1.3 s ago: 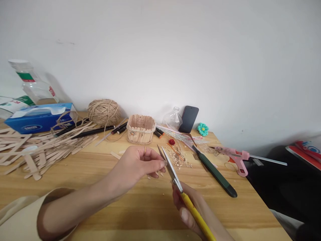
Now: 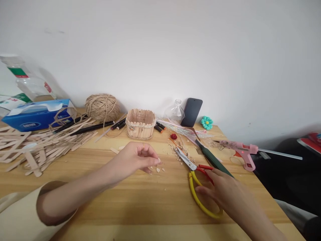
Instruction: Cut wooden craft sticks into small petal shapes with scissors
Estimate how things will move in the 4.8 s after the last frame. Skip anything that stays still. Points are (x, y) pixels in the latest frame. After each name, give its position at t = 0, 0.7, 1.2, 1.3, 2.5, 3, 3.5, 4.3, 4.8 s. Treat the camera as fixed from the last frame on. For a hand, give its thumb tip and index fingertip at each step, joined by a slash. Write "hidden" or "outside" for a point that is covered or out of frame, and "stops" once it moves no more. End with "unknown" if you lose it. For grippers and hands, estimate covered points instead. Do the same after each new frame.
scissors with red and yellow handles: (197, 173) (195, 164) stops
small wooden petal: (159, 161) (162, 164) (164, 165) (164, 165) (164, 165) (164, 167) (164, 166) (165, 168) (166, 168)
left hand: (160, 161)/(156, 161) (163, 171)/(166, 175) (160, 159)/(163, 165) (161, 160)/(163, 165) (162, 159)/(164, 164) (163, 163)/(164, 167) (163, 162)/(164, 166) (164, 164)/(164, 168) (163, 165)/(162, 170)
right hand: (201, 184)/(203, 177) (176, 168)/(171, 172) (173, 167)/(171, 175) (170, 168)/(168, 175) (172, 166)/(168, 170) (170, 166)/(168, 172) (174, 169)/(173, 175) (172, 168)/(170, 173) (171, 168)/(170, 174)

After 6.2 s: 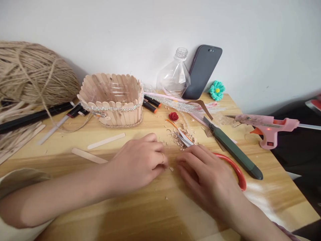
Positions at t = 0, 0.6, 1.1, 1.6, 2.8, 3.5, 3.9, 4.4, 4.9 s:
right hand: (180, 163)/(176, 169) (173, 167)/(172, 176) (173, 167)/(171, 175) (174, 168)/(173, 177) (172, 170)/(170, 177) (173, 171)/(170, 179) (173, 170)/(170, 179) (176, 170)/(169, 175) (173, 169)/(170, 177)

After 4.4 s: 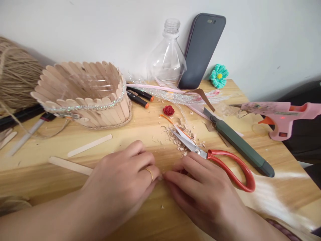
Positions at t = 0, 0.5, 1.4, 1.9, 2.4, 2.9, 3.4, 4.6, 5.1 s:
small wooden petal: hidden (161, 177) (160, 177) (159, 177) (159, 175) (160, 176) (151, 175) stops
left hand: (156, 172)/(155, 179) (158, 172)/(156, 179) (158, 171)/(152, 180) (158, 169)/(154, 177) (157, 169)/(155, 177) (151, 158)/(152, 164) (139, 154)/(141, 162) (137, 164)/(143, 170) (139, 166)/(144, 169)
right hand: (172, 176)/(164, 181) (168, 174)/(166, 182) (169, 173)/(166, 184) (167, 172)/(165, 182) (169, 169)/(163, 175) (173, 172)/(161, 176) (168, 171)/(163, 175) (162, 176)/(163, 183) (163, 179)/(166, 187)

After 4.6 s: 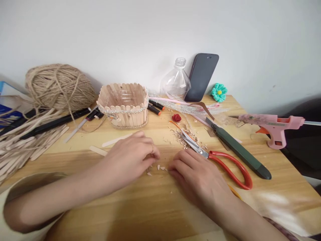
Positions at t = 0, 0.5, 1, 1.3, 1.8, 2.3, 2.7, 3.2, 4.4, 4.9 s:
small wooden petal: (159, 167) (159, 167) (159, 167) (159, 167) (159, 167) (159, 167) (142, 197) (145, 200) (150, 201) (150, 200)
left hand: (153, 157)/(156, 162) (154, 158)/(157, 162) (148, 162)/(152, 166) (161, 172)/(159, 172) (153, 170)/(161, 168) (141, 187)/(148, 188) (137, 196)/(136, 200) (140, 195)/(138, 200) (146, 191)/(144, 198) (144, 184)/(144, 191)
right hand: (171, 168)/(172, 174) (172, 168)/(174, 177) (174, 184)/(170, 193) (183, 191)/(178, 201) (175, 196)/(172, 208) (161, 195)/(159, 200) (158, 202)/(156, 210) (152, 197)/(151, 207) (165, 193)/(163, 202) (163, 192)/(160, 200)

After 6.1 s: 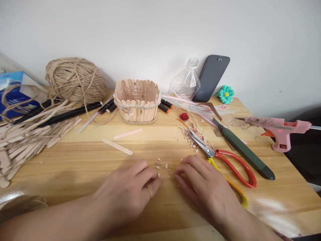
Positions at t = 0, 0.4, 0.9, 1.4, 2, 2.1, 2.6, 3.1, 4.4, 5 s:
scissors with red and yellow handles: (215, 158) (215, 158) (215, 158) (215, 158) (215, 158) (215, 158) (215, 158) (215, 158) (225, 168) (222, 196)
small wooden petal: (159, 175) (166, 166) (166, 166) (166, 166) (166, 166) (161, 163) hidden hidden (191, 196) (195, 201)
small wooden petal: (182, 159) (182, 160) (175, 161) stops
left hand: (156, 181)/(158, 181) (155, 164)/(158, 167) (157, 167)/(160, 172) (158, 161)/(162, 163) (154, 153)/(158, 153) (159, 158)/(164, 161) (185, 233)/(181, 236) outside (201, 205)/(193, 202) (202, 204)/(194, 204)
right hand: (177, 170)/(176, 177) (187, 166)/(180, 170) (183, 165)/(176, 166) (194, 160)/(187, 163) (186, 160)/(185, 166) (187, 163)/(185, 168) (188, 222)/(182, 237) (192, 236)/outside (230, 179)/(233, 167) (202, 220)/(214, 202)

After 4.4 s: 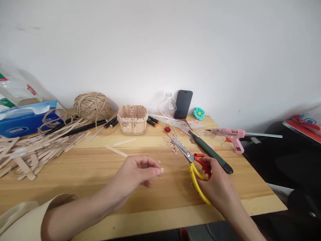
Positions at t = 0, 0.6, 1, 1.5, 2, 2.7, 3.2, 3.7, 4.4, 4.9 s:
scissors with red and yellow handles: (195, 164) (179, 169) (181, 172) (178, 168) (185, 169) (177, 183) (178, 183) (174, 181) stops
small wooden petal: (161, 171) (164, 173) (164, 176) (163, 180) (158, 162) (154, 154) stops
left hand: (164, 170)/(161, 171) (165, 170)/(162, 173) (163, 174)/(161, 177) (163, 179)/(161, 182) (158, 164)/(156, 166) (155, 153)/(152, 156) stops
right hand: (196, 169)/(198, 161) (162, 174)/(172, 170) (160, 176)/(172, 169) (156, 183)/(169, 170) (169, 185)/(174, 175) (170, 204)/(160, 185) (173, 202)/(165, 195) (168, 205)/(160, 182) (165, 202)/(160, 187) (165, 201)/(174, 198)

